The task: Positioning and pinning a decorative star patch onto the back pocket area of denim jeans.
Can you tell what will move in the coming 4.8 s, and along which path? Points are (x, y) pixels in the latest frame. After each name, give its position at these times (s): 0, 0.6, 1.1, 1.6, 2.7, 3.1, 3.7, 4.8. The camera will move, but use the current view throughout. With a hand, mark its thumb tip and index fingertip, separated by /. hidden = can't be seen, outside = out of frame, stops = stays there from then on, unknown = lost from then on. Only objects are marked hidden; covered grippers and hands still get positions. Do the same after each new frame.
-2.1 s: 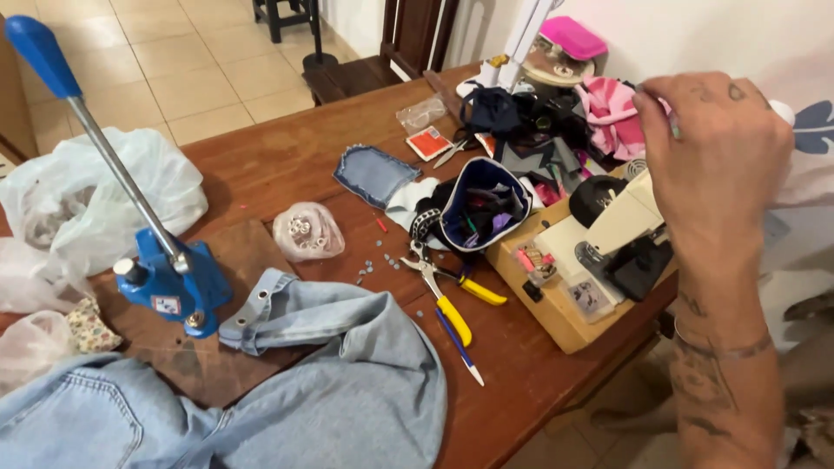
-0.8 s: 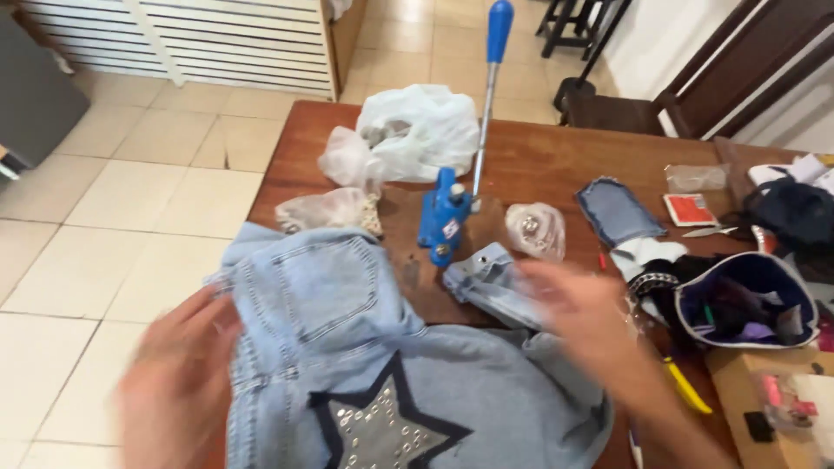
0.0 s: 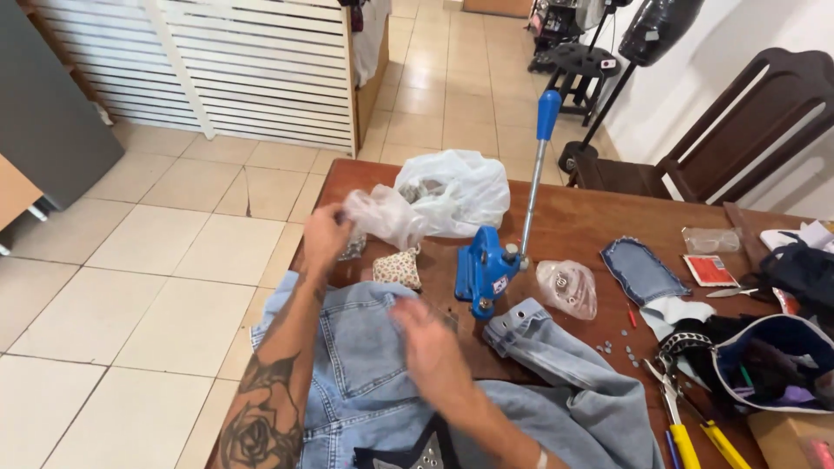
floral pincushion: (396, 270) (398, 245) outside outside outside stops
light blue denim jeans: (417, 384) (421, 393) (409, 406) (409, 406) (414, 424) (403, 426) (413, 423) (419, 424)
studded star patch: (424, 460) (424, 460) (424, 460) (424, 460) (424, 460) (424, 460) (424, 460) outside
translucent plastic bag of silver studs: (354, 228) (337, 228) stops
left hand: (352, 219)/(345, 204) (380, 334)/(376, 292) (335, 427)/(335, 391) outside outside outside (329, 457)/(311, 455) (353, 455)/(311, 451)
right hand: (404, 333)/(387, 313) (395, 256)/(409, 247) outside outside outside outside outside (390, 468)/(389, 468)

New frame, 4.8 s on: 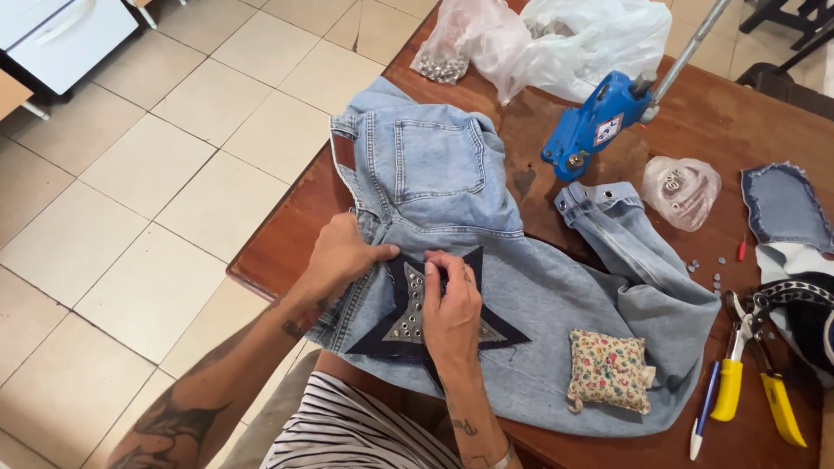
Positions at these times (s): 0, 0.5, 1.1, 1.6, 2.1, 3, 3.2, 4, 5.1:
light blue denim jeans: (469, 245) (467, 241) (462, 238) (462, 241) (460, 241) stops
left hand: (400, 251)/(365, 238) (401, 250)/(375, 242) (404, 247)/(378, 241) (402, 254)/(377, 249) (399, 251)/(376, 232) (323, 287)/(303, 254) (368, 356)/(379, 288) (315, 328)/(291, 307) (373, 326)/(356, 301)
right hand: (431, 265)/(429, 265) (417, 270)/(418, 272) (408, 279)/(414, 284) (412, 278)/(415, 282) (408, 277)/(410, 267) (400, 303)/(386, 281) (389, 334)/(383, 288) (402, 344)/(386, 309) (398, 347)/(386, 309)

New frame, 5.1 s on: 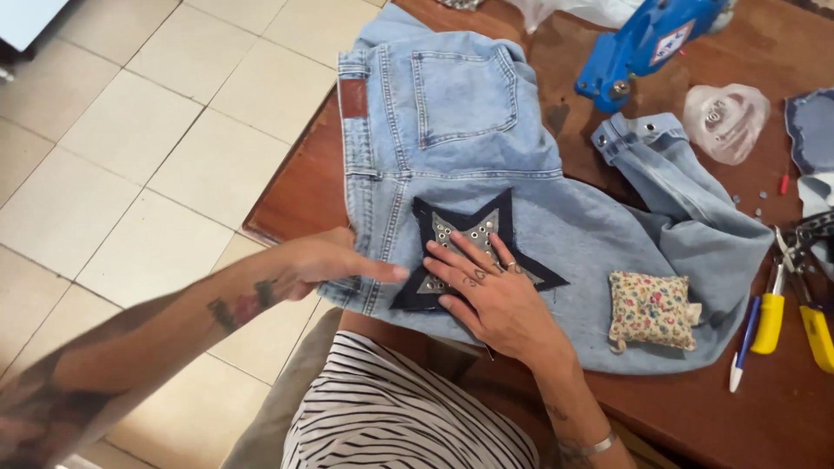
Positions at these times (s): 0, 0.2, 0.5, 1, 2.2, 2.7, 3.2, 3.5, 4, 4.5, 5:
left hand: (415, 279)/(386, 256) (422, 291)/(396, 259) (416, 298)/(392, 262) (426, 316)/(384, 262) (404, 306)/(382, 274) (405, 314)/(387, 280) (408, 315)/(388, 278) (407, 312)/(391, 281) (405, 310)/(402, 283) (409, 307)/(411, 280) (408, 306)/(403, 282)
right hand: (437, 300)/(422, 262) (436, 299)/(420, 261) (435, 302)/(420, 264) (433, 302)/(420, 263) (657, 310)/(657, 300) (671, 331)/(652, 307) (489, 294)/(489, 292) (446, 286)/(446, 286) (434, 291)/(434, 289) (446, 285)/(445, 292) (448, 285)/(447, 291)

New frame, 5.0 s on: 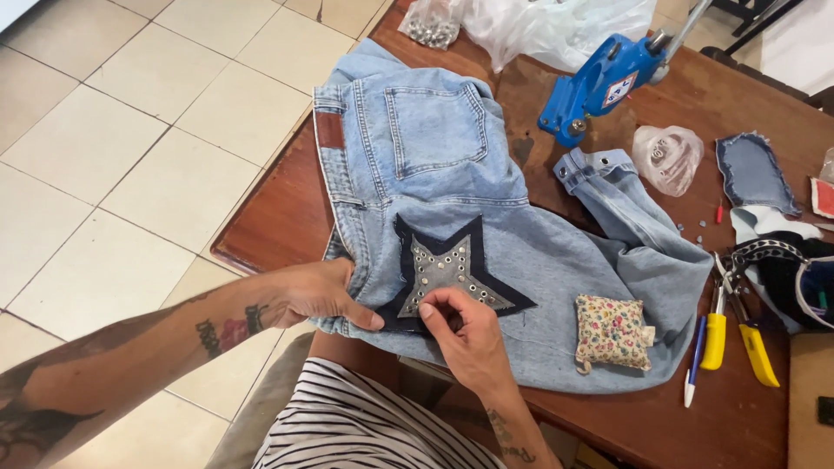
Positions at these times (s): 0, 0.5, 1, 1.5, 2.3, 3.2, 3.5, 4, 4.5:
left hand: (383, 328)/(378, 303) (388, 325)/(372, 311) (384, 325)/(360, 297) (361, 266)/(351, 220) (451, 281)/(471, 244) (462, 293)/(483, 238) (461, 296)/(483, 240) (461, 295)/(481, 240) (400, 207)/(390, 175)
right hand: (423, 307)/(421, 312) (416, 309)/(414, 310) (412, 312)/(405, 302) (411, 325)/(404, 306) (423, 313)/(465, 256) (634, 338)/(634, 335) (629, 334)/(626, 331) (693, 313)/(700, 303) (507, 298)/(501, 293)

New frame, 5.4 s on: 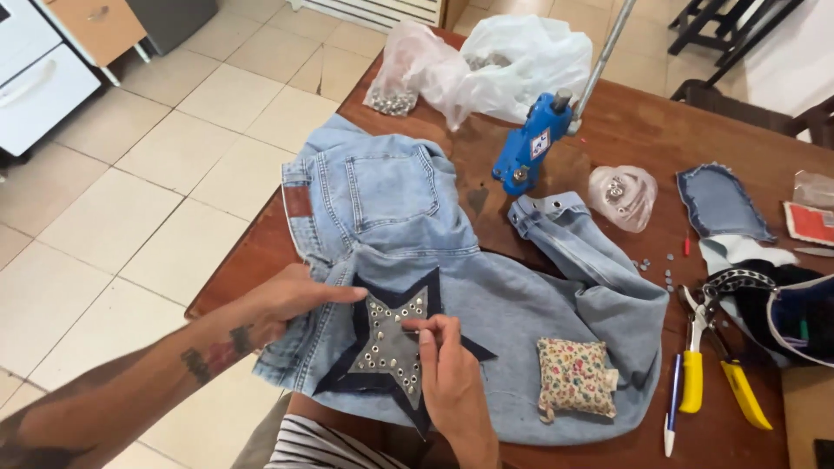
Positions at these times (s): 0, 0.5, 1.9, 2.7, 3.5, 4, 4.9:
light blue denim jeans: (430, 261) (445, 265) (444, 271) stops
studded star patch: (395, 341) (414, 351) stops
left hand: (366, 294)/(340, 290) (412, 304)/(360, 294) (433, 289)/(399, 292) (438, 289)/(400, 280) (432, 291)/(401, 285) (433, 294)/(398, 283) (434, 295)/(388, 284)
right hand: (424, 334)/(422, 336) (428, 333)/(421, 332) (421, 337)/(422, 339) (453, 279)/(453, 277) (434, 283)/(437, 284) (441, 275)/(440, 276) (447, 274)/(443, 273)

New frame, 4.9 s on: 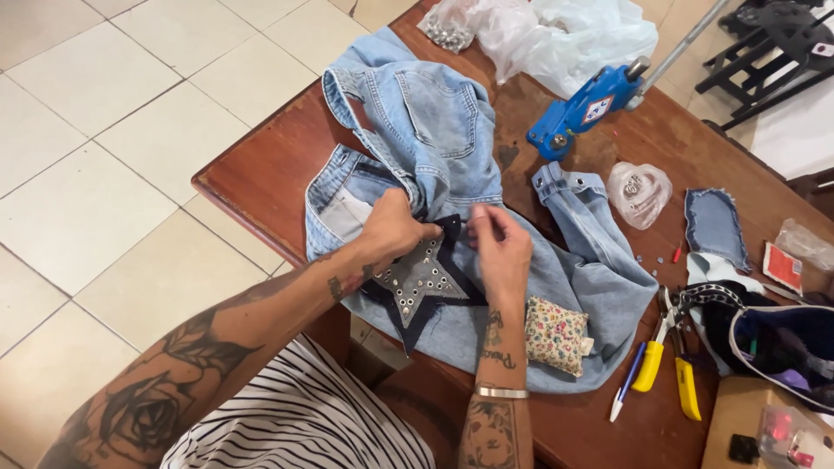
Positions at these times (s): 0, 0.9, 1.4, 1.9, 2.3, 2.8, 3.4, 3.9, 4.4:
light blue denim jeans: (463, 215) (449, 214) (433, 197) (440, 194) stops
studded star patch: (420, 278) (401, 273) stops
left hand: (453, 229)/(405, 210) (385, 216)/(341, 196) (365, 197)/(374, 149) (364, 306)/(398, 251) (397, 260)/(416, 227) (406, 285)/(422, 225) (268, 317)/(274, 318) (288, 218)/(267, 203) (309, 213)/(275, 200)
right hand: (472, 213)/(466, 212) (466, 253)/(469, 221) (409, 308)/(462, 251) (413, 244)/(435, 194) (415, 255)/(435, 206) (405, 276)/(440, 218) (563, 346)/(567, 332) (620, 348)/(612, 346) (451, 320)/(458, 295)

